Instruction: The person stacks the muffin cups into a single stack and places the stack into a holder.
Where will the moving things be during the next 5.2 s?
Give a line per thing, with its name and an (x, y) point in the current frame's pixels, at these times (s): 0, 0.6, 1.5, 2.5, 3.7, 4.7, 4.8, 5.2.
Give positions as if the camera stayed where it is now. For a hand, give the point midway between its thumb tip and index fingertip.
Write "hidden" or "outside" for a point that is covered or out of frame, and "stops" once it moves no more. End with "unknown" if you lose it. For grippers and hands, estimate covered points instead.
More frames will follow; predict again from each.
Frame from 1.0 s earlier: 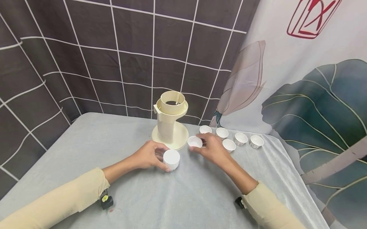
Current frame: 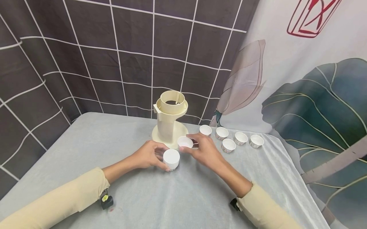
white paper muffin cup: (185, 144) (178, 147) (172, 156) stops
right hand: (184, 143) (178, 148) (172, 156) (171, 158) (179, 157) (187, 155) (188, 154) (194, 152)

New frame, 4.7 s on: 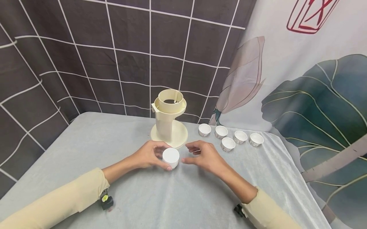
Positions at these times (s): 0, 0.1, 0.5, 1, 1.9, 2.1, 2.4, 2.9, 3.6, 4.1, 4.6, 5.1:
right hand: (186, 154) (187, 154) (193, 152) (201, 149) (216, 143) (218, 143) (223, 142) (228, 140) (229, 146) (229, 148) (228, 144) (227, 144)

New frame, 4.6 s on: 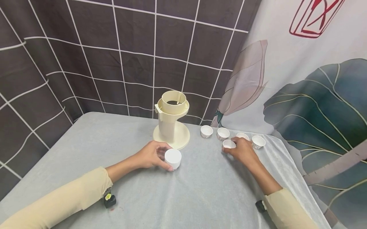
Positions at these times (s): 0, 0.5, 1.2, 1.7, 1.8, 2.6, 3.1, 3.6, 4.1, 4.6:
white paper muffin cup: (229, 146) (228, 145) (225, 145) (221, 145) (221, 145) (215, 146) (212, 145) (207, 145) (203, 145) (198, 146)
right hand: (230, 145) (228, 146) (224, 147) (220, 147) (219, 147) (215, 150) (212, 149) (206, 146) (201, 145) (197, 145)

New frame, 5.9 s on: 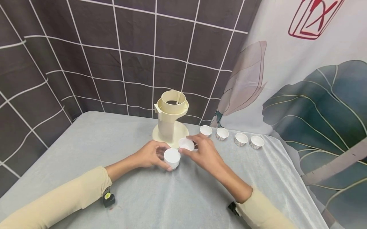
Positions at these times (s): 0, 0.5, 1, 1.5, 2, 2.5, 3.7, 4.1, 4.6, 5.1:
white paper muffin cup: (186, 146) (182, 147) (176, 150) (173, 153) (173, 155) stops
right hand: (185, 145) (180, 146) (174, 150) (171, 153) (172, 155) (172, 155) (171, 158) (171, 158) (172, 157) (176, 151)

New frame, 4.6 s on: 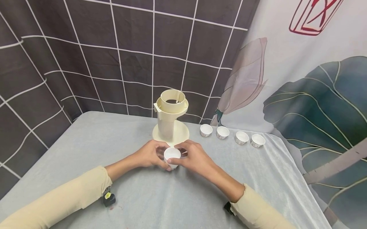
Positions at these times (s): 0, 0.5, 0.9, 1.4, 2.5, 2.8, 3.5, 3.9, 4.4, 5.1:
right hand: (172, 157) (176, 150) (183, 146) (186, 144) (196, 137) (199, 134) (204, 130) (204, 127) stops

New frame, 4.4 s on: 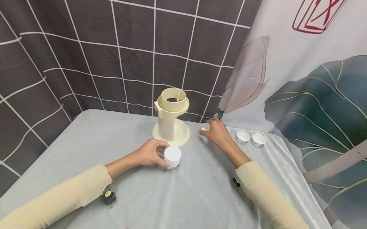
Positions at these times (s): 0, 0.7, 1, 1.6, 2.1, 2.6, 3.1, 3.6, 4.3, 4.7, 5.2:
white paper muffin cup: (205, 128) (205, 128) (206, 128) (205, 128) (204, 130) (204, 133) (202, 135) (201, 136) (197, 139) (195, 140) (193, 140)
right hand: (205, 127) (207, 127) (207, 127) (208, 127) (206, 130) (204, 132) (203, 134) (200, 136) (196, 139) (195, 140) (192, 139)

